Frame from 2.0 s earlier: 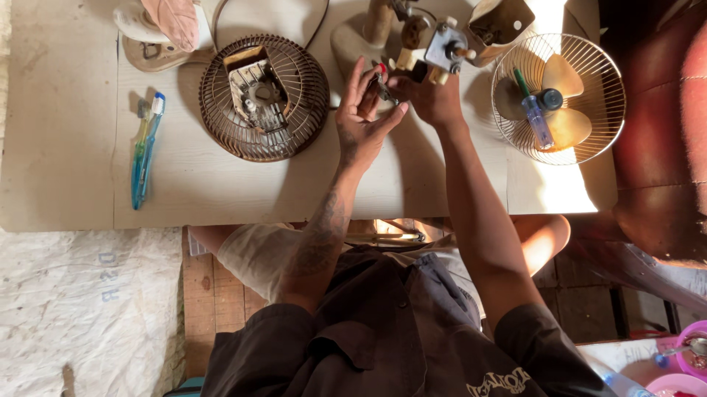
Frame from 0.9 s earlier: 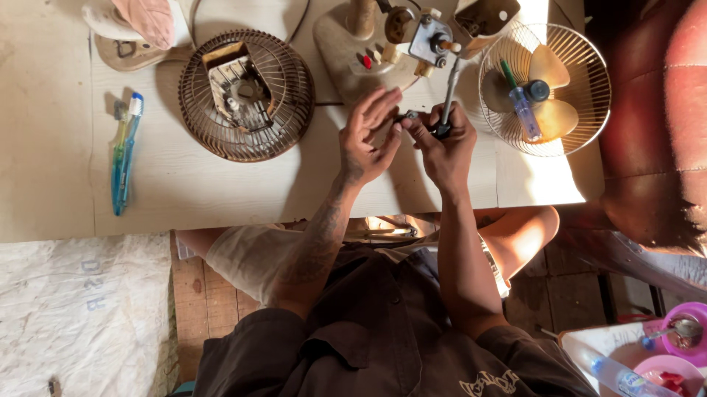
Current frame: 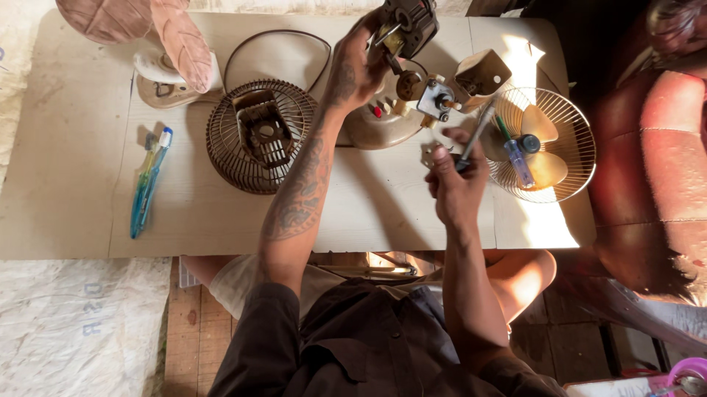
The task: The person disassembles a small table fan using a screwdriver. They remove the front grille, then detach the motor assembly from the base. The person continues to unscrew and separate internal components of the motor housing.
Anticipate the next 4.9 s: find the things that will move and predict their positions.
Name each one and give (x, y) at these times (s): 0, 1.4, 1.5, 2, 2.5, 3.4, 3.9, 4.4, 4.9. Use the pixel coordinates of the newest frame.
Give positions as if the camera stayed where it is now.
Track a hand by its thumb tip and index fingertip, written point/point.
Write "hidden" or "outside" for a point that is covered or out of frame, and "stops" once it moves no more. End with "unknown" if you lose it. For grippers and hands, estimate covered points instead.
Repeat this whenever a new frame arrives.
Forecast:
dark fan motor with shaft: (407, 24) (393, 38) (393, 39) (393, 39) (392, 45) (397, 97) (404, 107) (403, 111) (394, 84)
black-handled screwdriver: (472, 143) (413, 136) (414, 136) (416, 146) (420, 169) stops
small metal linkage bracket: (429, 156) (443, 141) (442, 141) (442, 142) hidden hidden hidden hidden hidden
cream gearbox with metal motor end plate: (437, 99) (453, 53) (453, 53) (450, 56) (450, 56) (450, 84) (451, 67) (452, 71) (440, 50)
beige fan base with push buttons: (378, 110) (374, 117) (375, 118) (355, 142) stops
left hand: (406, 57)/(395, 10) (397, 70)/(365, 35) (397, 70)/(364, 32) (354, 43)/outside (369, 52)/(370, 5) (390, 137)/(405, 62) (381, 154)/(410, 75) (377, 151)/(411, 75) (373, 120)/(398, 51)
right hand: (438, 150)/(443, 140) (407, 155)/(417, 135) (405, 159)/(419, 136) (411, 160)/(422, 141) (419, 82)/(425, 76) (432, 116)/(430, 115) (384, 147)/(426, 78) (389, 141)/(431, 90) (385, 119)/(423, 63)

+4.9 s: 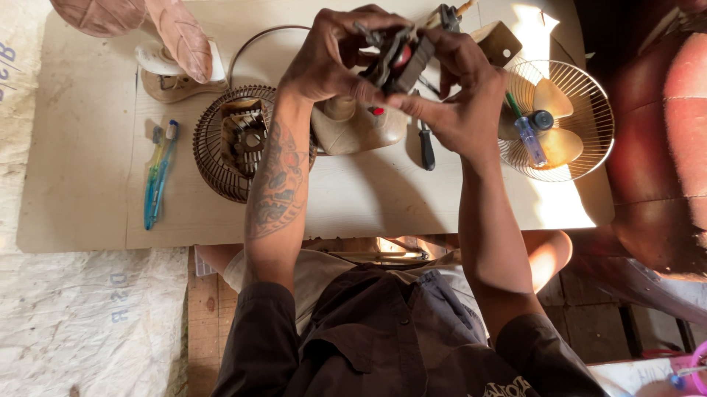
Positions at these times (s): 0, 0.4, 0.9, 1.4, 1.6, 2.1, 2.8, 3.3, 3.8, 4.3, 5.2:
dark fan motor with shaft: (399, 62) (388, 38) (381, 33) (379, 35) (378, 35) (384, 34) (386, 38) (384, 35) (389, 39) (398, 35) (396, 41)
cream gearbox with metal motor end plate: (445, 21) (451, 16) (440, 28) (441, 30) (439, 29) (438, 26) (447, 38) (444, 34) (446, 33) (445, 32) (440, 28)
left hand: (378, 100)/(403, 28) (359, 53)/(378, 19) (348, 24)/(359, 20) (343, 19)/(360, 14) (345, 19)/(360, 16) (355, 32)/(364, 4) (361, 53)/outside (358, 36)/outside (358, 44)/outside (383, 73)/(374, 1) (395, 79)/(389, 18)
right hand: (391, 100)/(430, 38) (376, 96)/(441, 17) (352, 76)/(415, 19) (351, 69)/(418, 11) (350, 71)/(415, 14) (362, 72)/(398, 17) (414, 64)/(419, 66) (404, 61)/(415, 73) (360, 85)/(424, 14) (376, 83)/(419, 16) (425, 64)/(432, 55)

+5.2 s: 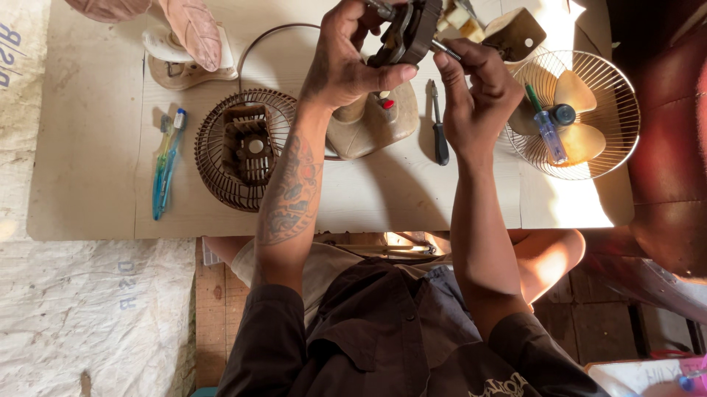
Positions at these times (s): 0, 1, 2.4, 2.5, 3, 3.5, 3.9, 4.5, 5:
dark fan motor with shaft: (411, 32) (416, 41) (423, 62) (427, 63) (433, 75) (434, 77) (436, 78) (437, 78) (437, 73)
cream gearbox with metal motor end plate: (460, 19) (465, 28) (473, 45) (477, 44) (480, 34) hidden hidden hidden hidden
left hand: (408, 74)/(404, 6) (434, 100)/(451, 25) (428, 116)/(441, 35) (424, 122)/(439, 35) (410, 138)/(437, 39) (408, 130)/(426, 63) (412, 130)/(434, 38) (408, 130)/(435, 40) (411, 135)/(422, 17)
right hand: (441, 57)/(449, 47) (448, 68)/(449, 63) (446, 80)/(450, 86) (454, 76)/(456, 87) (424, 113)/(468, 42) (427, 118)/(464, 39) (429, 121)/(467, 41) (432, 118)/(466, 46) (438, 110)/(472, 32)

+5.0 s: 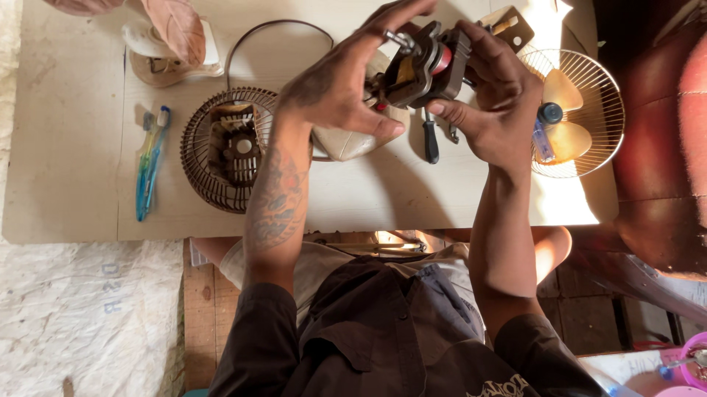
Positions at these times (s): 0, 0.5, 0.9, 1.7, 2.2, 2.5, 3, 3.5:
dark fan motor with shaft: (431, 66) (431, 65) (439, 85) (432, 91) (432, 93) (429, 90) (429, 92) (421, 78)
left hand: (404, 132)/(415, 8) (389, 108)/(402, 27) (422, 131)/(431, 47) (413, 87)/(419, 69) (417, 86)/(405, 54) (420, 77)/(419, 64) (416, 75)/(416, 62) (394, 55)/outside
right hand: (432, 105)/(467, 23) (434, 110)/(470, 26) (436, 131)/(472, 62) (431, 137)/(467, 73) (430, 137)/(466, 68) (422, 134)/(462, 64) (421, 131)/(466, 77) (401, 113)/(465, 39)

